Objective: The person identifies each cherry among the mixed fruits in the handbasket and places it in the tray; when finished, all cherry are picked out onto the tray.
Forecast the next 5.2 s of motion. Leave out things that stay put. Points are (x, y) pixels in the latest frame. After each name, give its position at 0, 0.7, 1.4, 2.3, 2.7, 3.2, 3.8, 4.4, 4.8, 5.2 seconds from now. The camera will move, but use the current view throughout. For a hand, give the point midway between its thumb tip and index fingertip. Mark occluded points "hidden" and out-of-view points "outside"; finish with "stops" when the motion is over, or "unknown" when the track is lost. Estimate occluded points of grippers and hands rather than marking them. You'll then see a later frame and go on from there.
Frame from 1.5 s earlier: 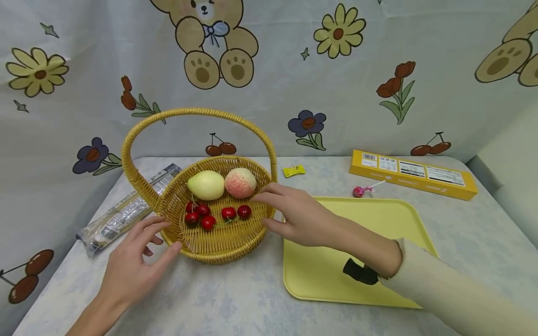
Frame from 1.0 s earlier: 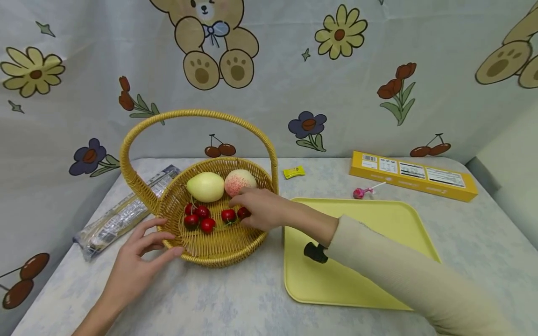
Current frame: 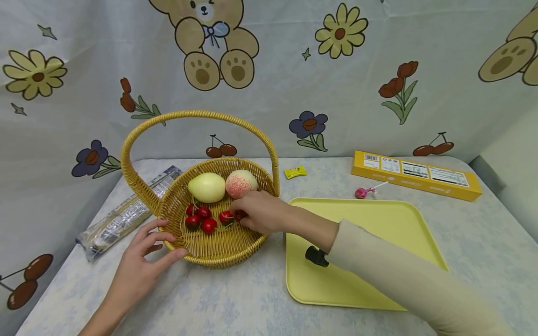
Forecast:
red cherry: (240, 216) (286, 216) (326, 224) (321, 233) stops
right hand: (240, 221) (284, 222) (322, 230) (322, 235) (316, 234) (275, 227) (223, 218) (226, 222) stops

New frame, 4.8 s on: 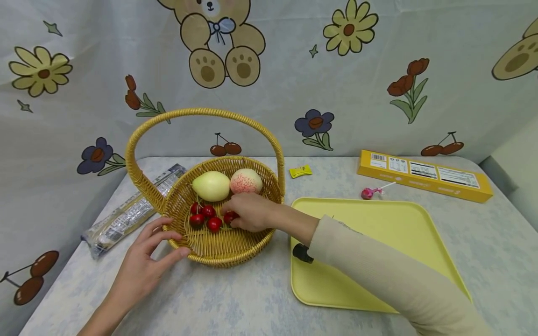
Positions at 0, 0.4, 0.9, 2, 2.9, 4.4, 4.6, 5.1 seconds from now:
red cherry: (230, 217) (231, 221) (261, 220) (344, 231) (343, 235) hidden (344, 233) (344, 233)
right hand: (228, 221) (228, 224) (261, 226) (346, 236) (346, 238) (251, 231) (229, 230) (215, 226)

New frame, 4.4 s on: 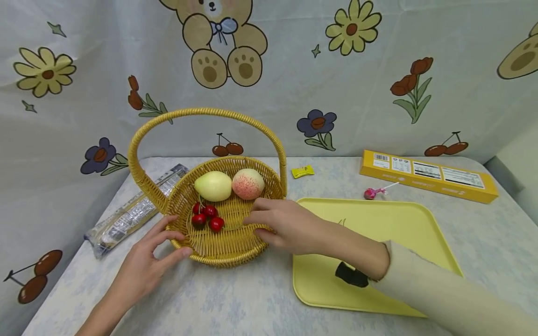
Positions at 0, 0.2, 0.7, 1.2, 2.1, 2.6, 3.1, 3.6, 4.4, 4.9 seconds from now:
red cherry: (216, 224) (216, 224) (216, 225) (217, 229) (217, 226) (254, 225) (316, 224) (357, 227) (362, 232) (361, 236)
right hand: (253, 232) (231, 231) (217, 226) (215, 234) (212, 230) (250, 232) (313, 227) (356, 231) (360, 235) (359, 242)

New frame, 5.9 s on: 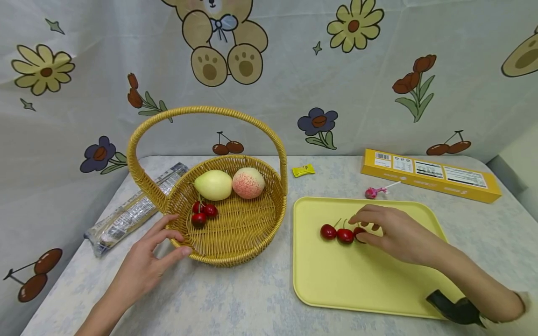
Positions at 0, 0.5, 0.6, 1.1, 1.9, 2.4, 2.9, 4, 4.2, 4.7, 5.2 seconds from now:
red cherry: (210, 211) (210, 211) (210, 211) (210, 211) (209, 212) (210, 211) (221, 216) (325, 237) (351, 241) (381, 236) (381, 236)
right hand: (356, 233) (327, 233) (317, 231) (244, 221) (208, 223) (208, 219) (217, 222) (327, 243) (352, 247) (382, 239) (380, 238)

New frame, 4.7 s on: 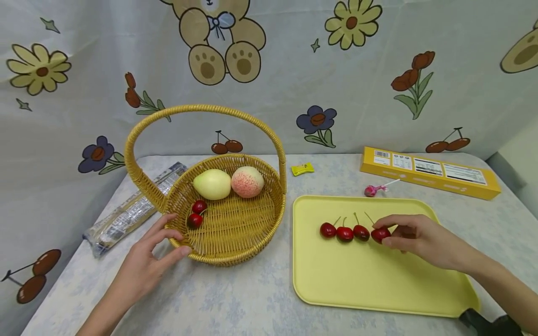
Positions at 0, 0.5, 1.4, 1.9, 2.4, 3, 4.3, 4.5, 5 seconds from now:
right hand: (382, 237) (379, 236) (382, 230) (359, 228) (294, 221) (214, 217) (196, 223) (196, 227) (200, 217)

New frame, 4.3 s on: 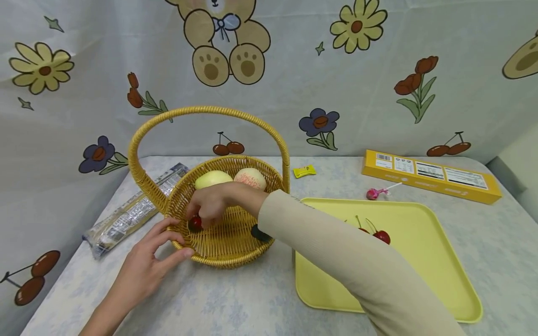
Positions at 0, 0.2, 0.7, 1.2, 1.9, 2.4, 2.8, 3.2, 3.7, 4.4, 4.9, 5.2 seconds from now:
dark red cherry: (195, 224) (195, 225) (203, 220) (210, 223) (221, 227) (241, 240) (241, 240) (242, 234) (241, 227) (293, 225) (335, 234) (340, 245)
right hand: (198, 225) (198, 228) (202, 219) (213, 225) (220, 231) (247, 234) (245, 236) (238, 245) (237, 235) (288, 234) (330, 244) (336, 249)

